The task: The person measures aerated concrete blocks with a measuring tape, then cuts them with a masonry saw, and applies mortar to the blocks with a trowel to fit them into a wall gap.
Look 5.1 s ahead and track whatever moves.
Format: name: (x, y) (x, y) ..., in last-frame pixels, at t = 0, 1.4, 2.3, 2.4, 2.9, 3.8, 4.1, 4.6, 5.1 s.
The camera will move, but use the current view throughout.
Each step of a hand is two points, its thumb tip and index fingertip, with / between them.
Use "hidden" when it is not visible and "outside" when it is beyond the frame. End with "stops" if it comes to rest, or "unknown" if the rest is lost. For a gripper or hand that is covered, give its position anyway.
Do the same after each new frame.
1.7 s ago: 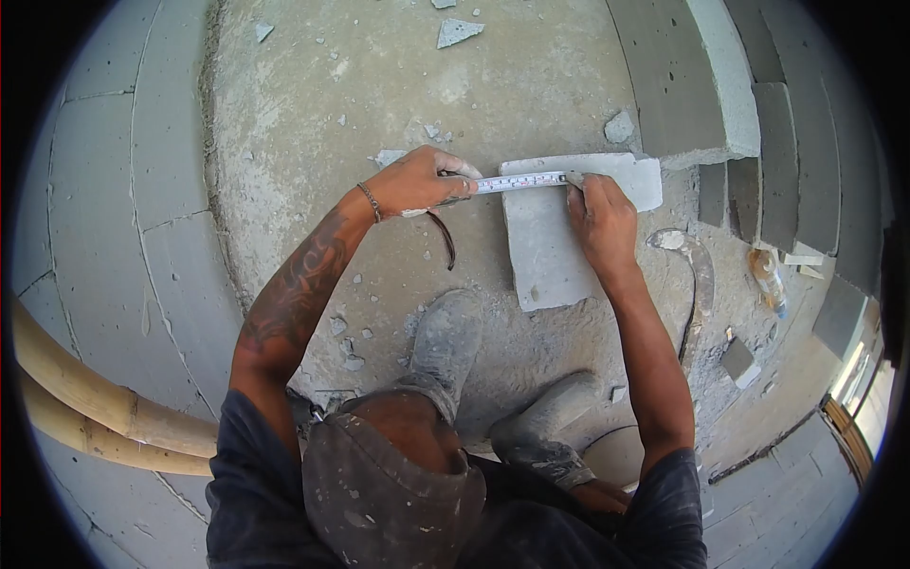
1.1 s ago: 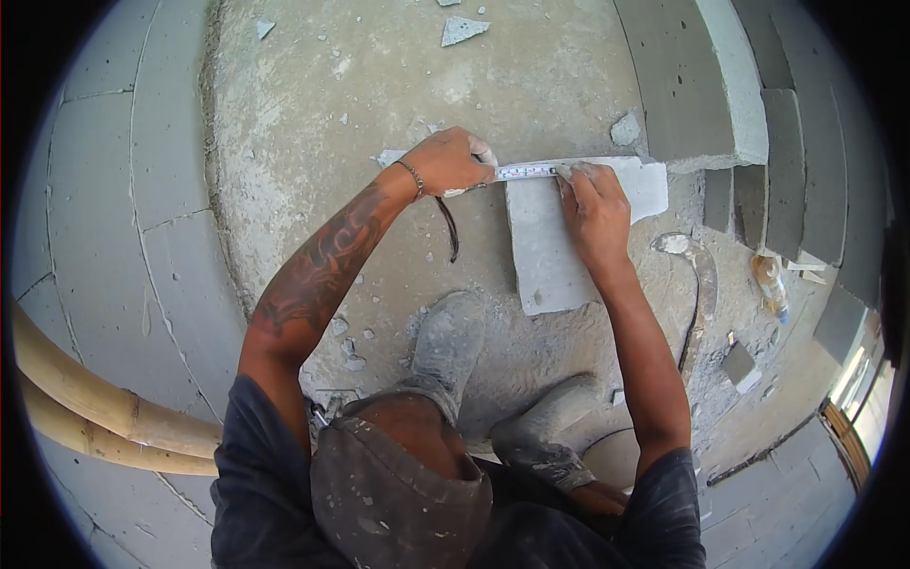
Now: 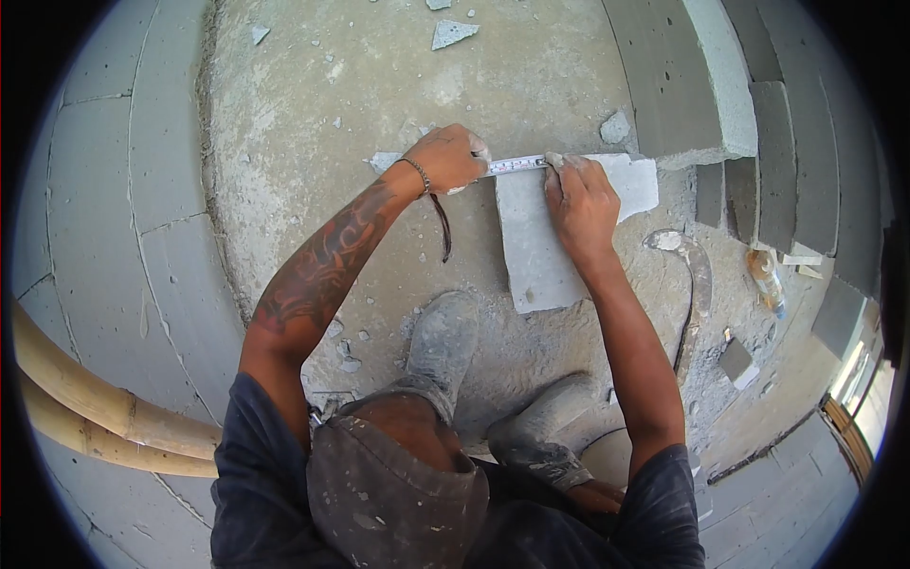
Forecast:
silver tape measure with strap: (473, 164) (480, 196) (503, 333) (500, 358) (315, 171) (337, 178) stops
curved sickle blade: (701, 284) (701, 284) (701, 284) (701, 284) (693, 279) (624, 231) (573, 77) (545, 42) (558, 64)
left hand: (481, 167)/(481, 168) (486, 200)/(488, 198) (514, 354)/(505, 344) (506, 377)/(499, 360) (331, 168)/(312, 163) (538, 220)/(529, 152) (510, 107)/(472, 89) (511, 110)/(476, 91) (511, 115)/(476, 97)
right hand: (554, 174)/(556, 159) (557, 214)/(563, 205) (564, 362)/(568, 350) (566, 393)/(572, 373) (671, 355)/(692, 350) (627, 369)/(633, 359) (589, 201)/(606, 183) (562, 132)/(577, 124) (564, 160)/(580, 152)

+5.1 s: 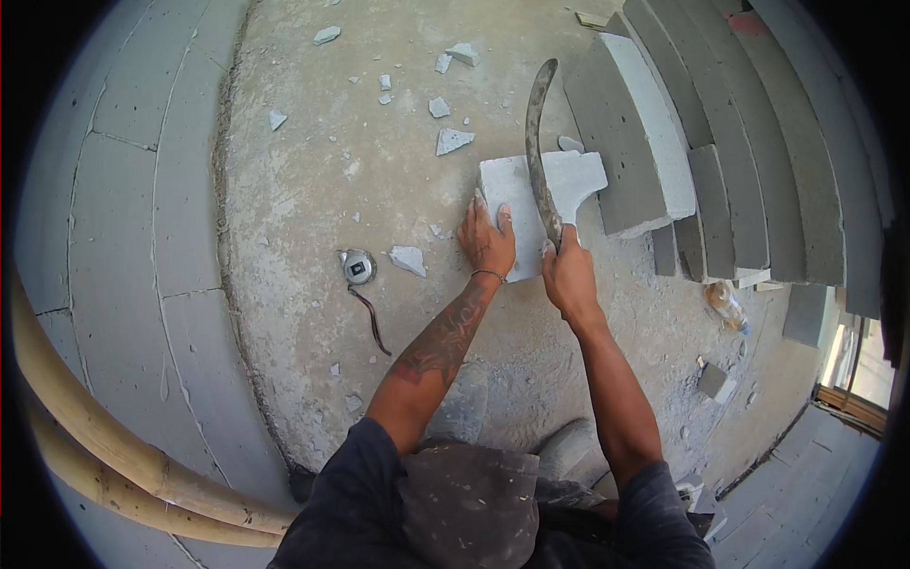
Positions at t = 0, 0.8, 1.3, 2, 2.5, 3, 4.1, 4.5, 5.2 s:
curved sickle blade: (535, 162) (582, 135) (567, 138) (542, 202) (547, 216) (547, 221) (579, 127) (569, 116) (531, 149)
right hand: (550, 246)/(561, 239) (574, 248)/(589, 243) (568, 248)/(583, 240) (562, 303)/(574, 291) (558, 320)/(570, 312) (562, 324)/(572, 316) (574, 246)/(582, 244) (565, 241)/(574, 239) (551, 240)/(559, 243)

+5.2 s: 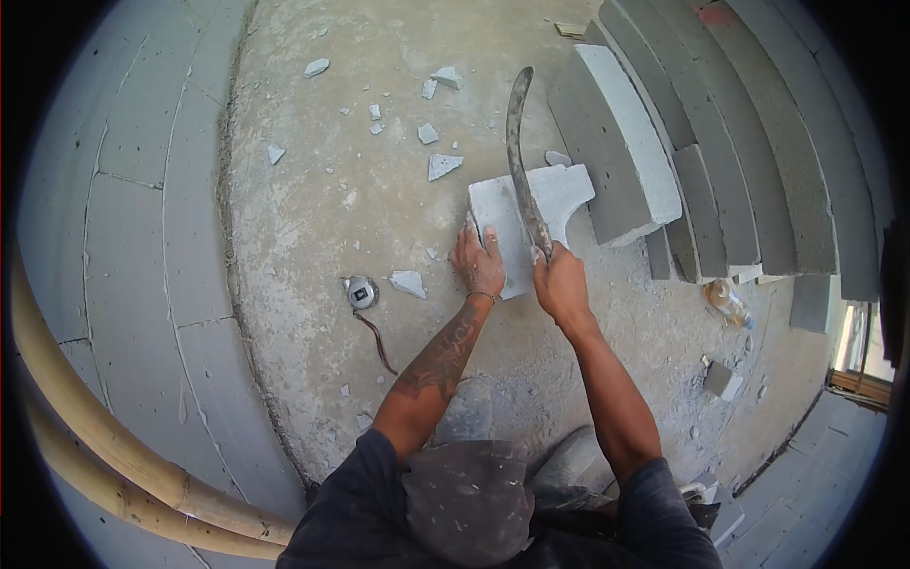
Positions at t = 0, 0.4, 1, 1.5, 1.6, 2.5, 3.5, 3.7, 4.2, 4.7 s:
notched white aerated concrete block: (522, 225) (522, 225) (522, 225) (535, 248) (535, 236) (501, 210) (515, 207) (509, 208) (513, 209) (506, 204)
curved sickle blade: (516, 168) (505, 156) (574, 161) (611, 151) (632, 110) (491, 59) (510, 163) (552, 98) (502, 130) (626, 144)
left hand: (490, 232)/(468, 222) (490, 231)/(469, 220) (491, 233)/(468, 227) (525, 298)/(488, 273) (511, 265)/(467, 240) (478, 217)/(443, 194) (481, 212)/(443, 190) (478, 216)/(440, 194) (481, 214)/(445, 191) (488, 211)/(444, 188)
right hand: (539, 255)/(548, 258) (530, 242)/(541, 246) (573, 260)/(580, 265) (595, 248)/(596, 248) (616, 233)/(623, 230) (545, 220)/(563, 204) (554, 283)/(567, 273) (565, 267)/(579, 256) (546, 249)/(559, 239) (613, 288)/(618, 285)

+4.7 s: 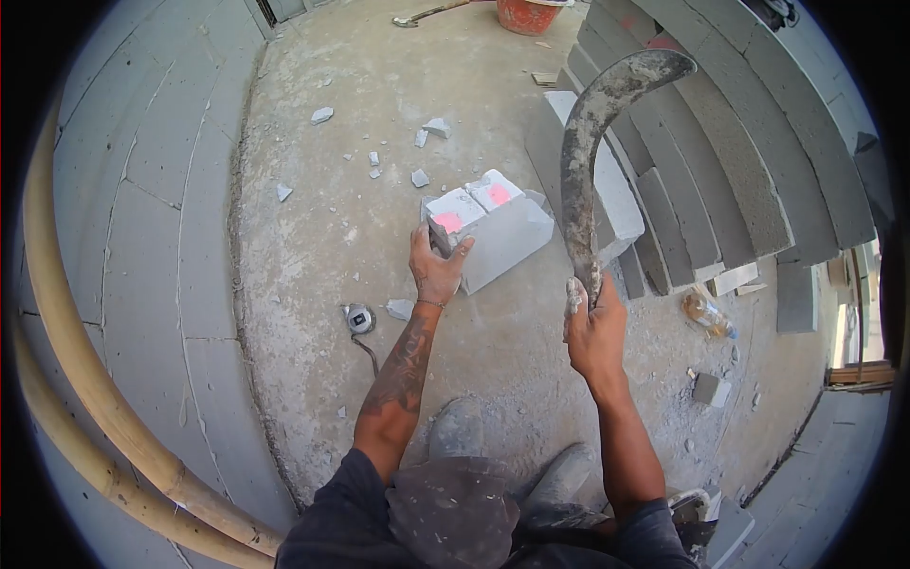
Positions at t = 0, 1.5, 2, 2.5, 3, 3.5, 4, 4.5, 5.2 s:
notched white aerated concrete block: (486, 232) (495, 295) stops
curved sickle blade: (577, 168) (466, 215) (475, 208) (485, 207) (508, 221) (513, 236) (505, 279) (493, 302) (494, 199)
left hand: (471, 239)/(434, 222) (453, 287)/(436, 280) stops
right hand: (577, 288)/(582, 287) (490, 295)/(500, 289) (501, 316)/(509, 313) (507, 309)/(514, 305) (516, 335)/(524, 330) (519, 353)/(529, 348) (520, 372)/(529, 366) (521, 378)/(528, 377) (507, 313)/(516, 317)

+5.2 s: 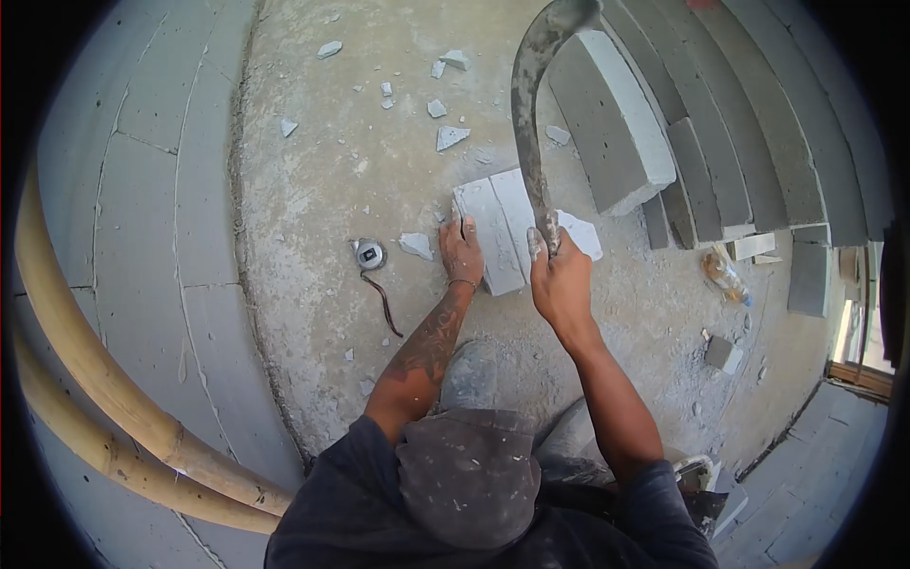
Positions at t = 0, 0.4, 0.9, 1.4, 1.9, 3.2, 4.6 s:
notched white aerated concrete block: (518, 232) (518, 232) (518, 232) (518, 232) (523, 231) (519, 162) (512, 164)
curved sickle blade: (525, 125) (506, 148) (494, 135) (521, 141) (609, 149) (604, 60) (543, 13)
left hand: (470, 220)/(457, 214) (471, 220)/(456, 214) (471, 220)/(456, 214) (472, 221)/(453, 213) (512, 287)/(466, 266) (467, 162)/(442, 163) (465, 165)/(439, 166)
right hand: (534, 248)/(543, 253) (526, 246)/(536, 252) (518, 227)/(528, 239) (536, 238)/(547, 244) (605, 247)/(611, 249) (581, 193)/(598, 187) (565, 155)/(578, 155)

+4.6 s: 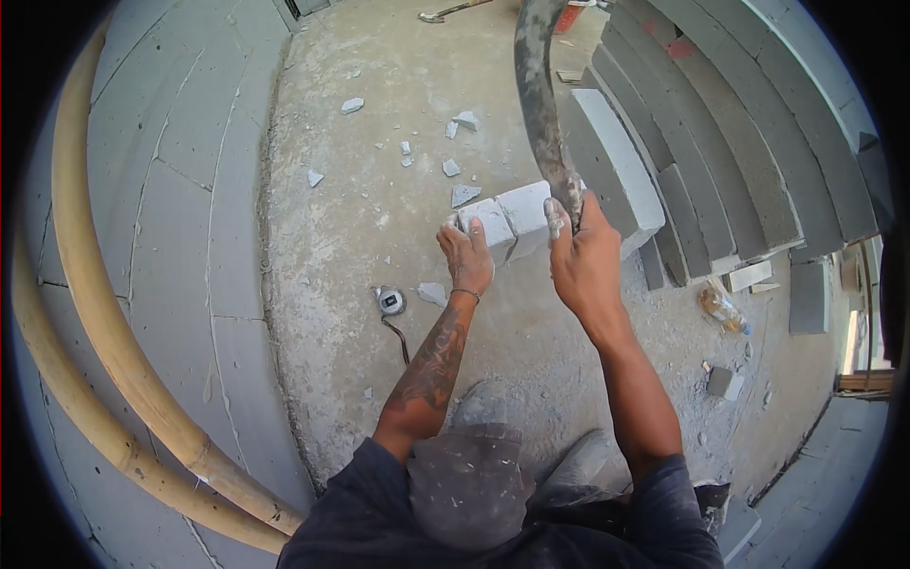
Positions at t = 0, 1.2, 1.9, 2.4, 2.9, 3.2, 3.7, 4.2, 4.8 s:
notched white aerated concrete block: (516, 220) (519, 234) (528, 250) stops
curved sickle blade: (537, 92) (590, 170) (591, 112) (527, 187) (514, 217) (578, 115) (553, 178) (586, 280) (535, 234)
narrow white concrete block piece: hidden hidden hidden hidden hidden hidden (496, 268) (487, 270) (474, 268)
left hand: (477, 222)/(453, 222) (492, 211)/(467, 206) (487, 254)/(470, 255) (485, 256)/(474, 253) (486, 257)/(474, 255) (485, 256)/(474, 256) (480, 259)/(466, 260) (503, 289)/(458, 267) (478, 259)/(445, 246)
right hand: (557, 213)/(568, 212) (586, 288)/(594, 286) (575, 219)/(591, 217) (551, 282)/(559, 277) (536, 289)/(545, 289) (563, 205)/(576, 207) (565, 272)/(576, 274) (591, 349)/(603, 347) (552, 336)/(564, 320)

